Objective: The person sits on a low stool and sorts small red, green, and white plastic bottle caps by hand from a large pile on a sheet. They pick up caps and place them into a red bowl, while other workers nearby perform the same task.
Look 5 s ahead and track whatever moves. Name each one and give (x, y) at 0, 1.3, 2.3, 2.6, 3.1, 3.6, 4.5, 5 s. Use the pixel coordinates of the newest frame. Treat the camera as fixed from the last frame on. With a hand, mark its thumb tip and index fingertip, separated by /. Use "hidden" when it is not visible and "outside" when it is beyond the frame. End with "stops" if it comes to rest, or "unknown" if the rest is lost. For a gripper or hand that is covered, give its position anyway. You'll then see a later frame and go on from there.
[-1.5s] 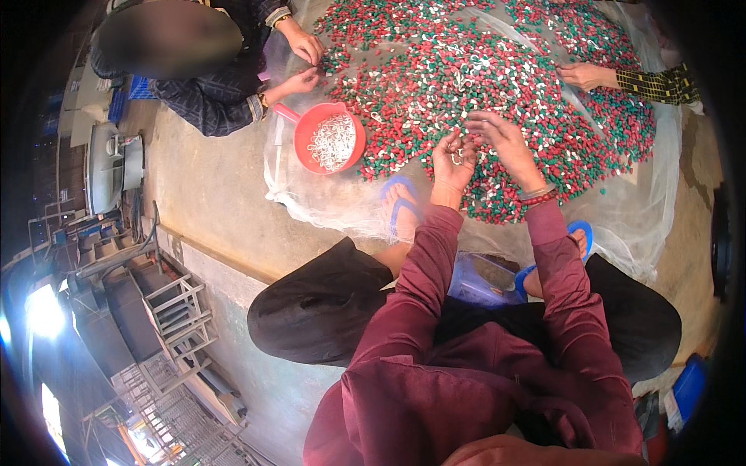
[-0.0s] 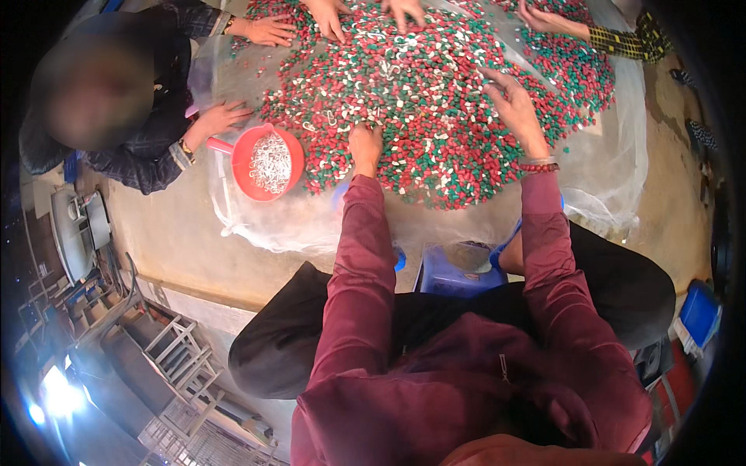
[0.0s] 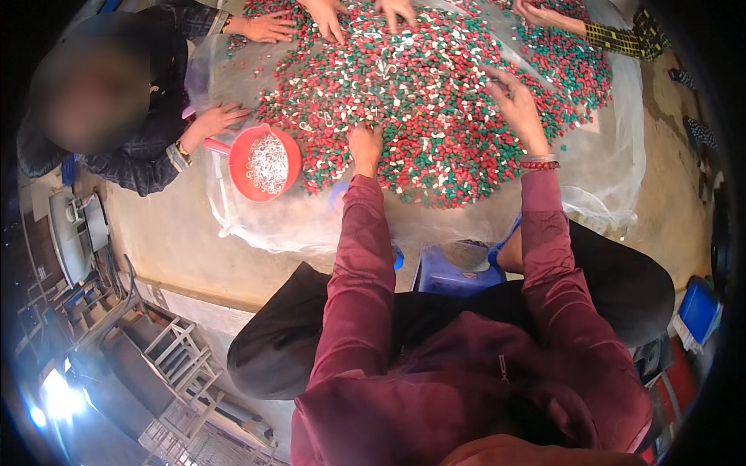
bunch of white plastic hooks: hidden (434, 130) (439, 118) (416, 129) (426, 133) (408, 138) (430, 125) (434, 126)
left hand: (381, 126)/(369, 128) (423, 131)/(422, 129) (423, 124)/(423, 117) (410, 129)/(414, 127) (424, 129)/(419, 128) (412, 139)/(412, 134) (420, 128)/(413, 129) (396, 121)/(404, 110)
right hand: (489, 84)/(484, 67) (457, 122)/(446, 118) (458, 107)/(439, 91) (471, 102)/(456, 96) (440, 116)/(427, 122) (462, 106)/(455, 101) (458, 119)/(461, 105) (448, 126)/(451, 122)

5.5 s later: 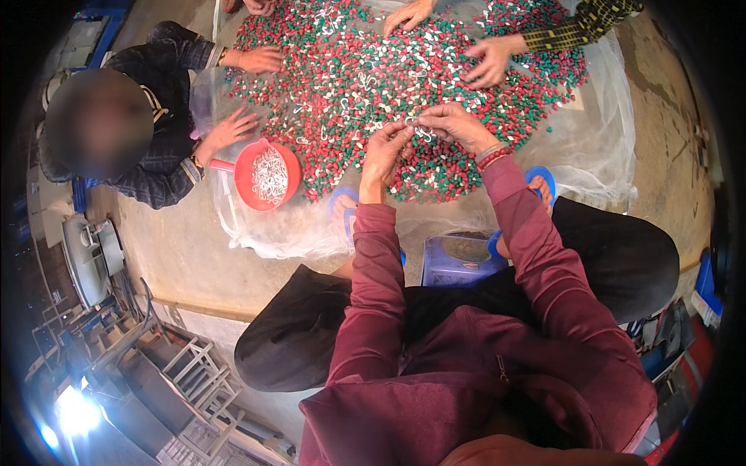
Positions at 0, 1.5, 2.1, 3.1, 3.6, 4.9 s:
bunch of white plastic hooks: (420, 129) (406, 127) (417, 139) (414, 111) (413, 116) (395, 118)
left hand: (408, 128)/(412, 126) (393, 134)/(397, 134) (379, 121)/(383, 119) (401, 123)/(405, 122) (397, 122)/(403, 127) (383, 116)/(393, 115)
right hand: (420, 113)/(417, 122) (415, 120)/(420, 129) (406, 116)/(400, 126) (419, 95)/(414, 94) (423, 105)/(420, 106) (401, 108)/(395, 108)

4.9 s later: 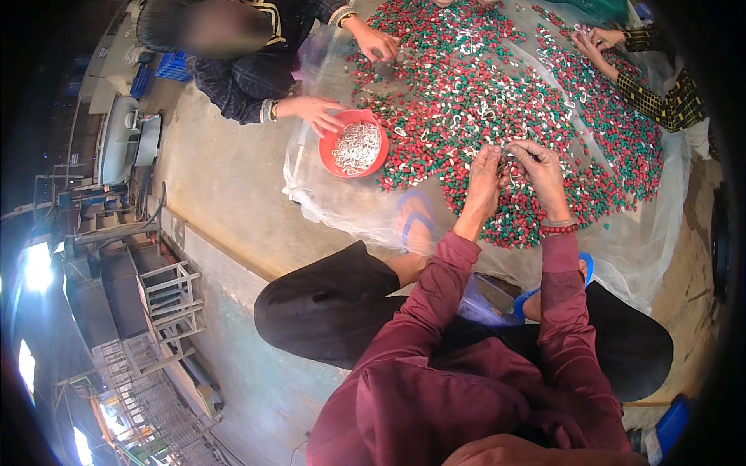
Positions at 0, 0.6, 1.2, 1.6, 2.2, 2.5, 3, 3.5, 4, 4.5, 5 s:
bunch of white plastic hooks: (506, 155) (542, 154) (459, 165) hidden hidden hidden hidden hidden hidden hidden hidden
bunch of white plastic hooks: hidden hidden hidden hidden hidden (497, 174) (508, 166) (514, 159) (505, 156) (496, 154) (509, 163)
left hand: (496, 148)/(503, 152) (466, 152)/(469, 155) (438, 149)/(452, 140) (336, 140)/(330, 139) (506, 179)/(501, 164) (490, 177)/(491, 165) (502, 172)/(508, 144) (504, 163)/(506, 152) (498, 153)/(497, 145) (476, 136)/(485, 141) (502, 156)/(499, 166)
right hand: (515, 150)/(509, 147) (551, 138)/(540, 134) (491, 149)/(479, 136) (571, 133)/(564, 122) (549, 153)/(547, 139) (514, 190)/(513, 175) (520, 159)/(508, 160) (523, 152)/(515, 153) (514, 153)/(508, 154) (515, 158)/(505, 153) (520, 164)/(518, 160)

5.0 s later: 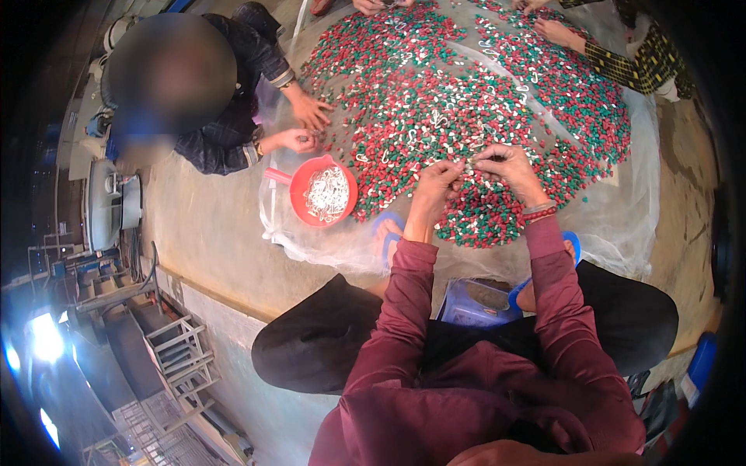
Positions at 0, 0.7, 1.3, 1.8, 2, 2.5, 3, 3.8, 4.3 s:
bunch of white plastic hooks: (469, 167) (485, 165) (485, 153) (402, 172) (377, 179) hidden hidden hidden hidden
left hand: (459, 162)/(459, 171) (479, 158)/(477, 169) (444, 159)/(450, 170) (428, 179)/(440, 171) (360, 169)/(365, 169) (410, 166)/(410, 157) (437, 182)/(430, 185) (449, 181)/(437, 177) (423, 171)/(414, 168)
right hand: (479, 165)/(476, 161) (491, 151)/(487, 153) (490, 148)/(485, 149) (436, 191)/(429, 181) (449, 174)/(442, 163) (536, 147)/(535, 137) (483, 162)/(477, 149) (514, 156)/(510, 149) (500, 176)/(504, 171)

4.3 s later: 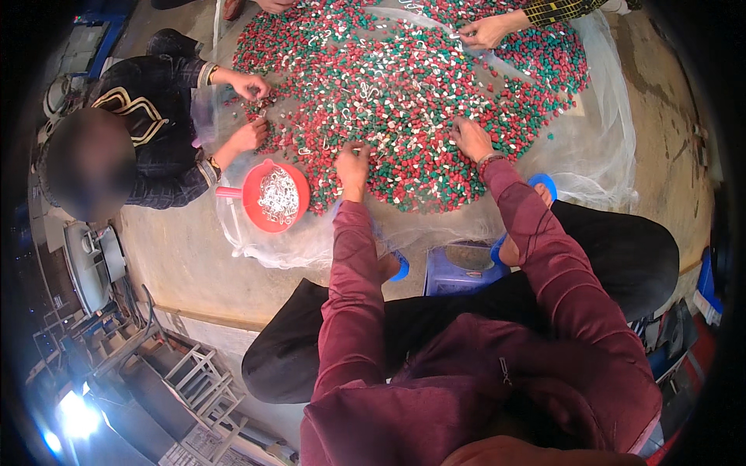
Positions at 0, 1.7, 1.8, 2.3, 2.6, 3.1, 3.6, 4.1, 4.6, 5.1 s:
handful of small white plastic caps: hidden hidden hidden hidden (362, 162) (368, 162) (268, 178) hidden hidden hidden
left hand: (369, 147)/(359, 146) (398, 151)/(389, 143) (411, 146)/(399, 139) (374, 142)/(382, 154) (354, 147)/(359, 153) (340, 146)/(368, 133) (243, 178)/(249, 159) (401, 145)/(395, 137) (378, 141)/(381, 139) (354, 145)/(359, 143)
right hand: (452, 132)/(456, 125) (450, 121)/(439, 110) (450, 118)/(443, 107) (445, 134)/(443, 126) (408, 141)/(421, 142) (415, 104)/(407, 90) (403, 103)/(388, 86) (509, 58)/(485, 45) (469, 104)/(471, 96) (402, 165)/(390, 146)

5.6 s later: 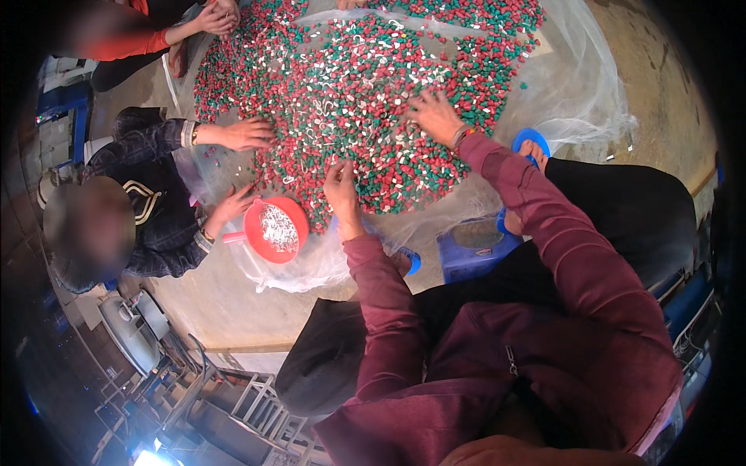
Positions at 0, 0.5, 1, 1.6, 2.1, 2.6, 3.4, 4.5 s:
left hand: (347, 160)/(345, 159) (380, 144)/(369, 146) (335, 157)/(334, 151) (356, 137)/(353, 132) (395, 131)/(383, 128) (376, 148)/(376, 161) (357, 141)/(364, 138) (229, 237)/(231, 226)
right hand: (422, 120)/(410, 114) (437, 91)/(417, 68) (381, 118)/(369, 107) (408, 109)/(410, 109) (420, 83)/(419, 87) (410, 123)/(403, 113) (401, 115)/(408, 111) (350, 73)/(315, 57)

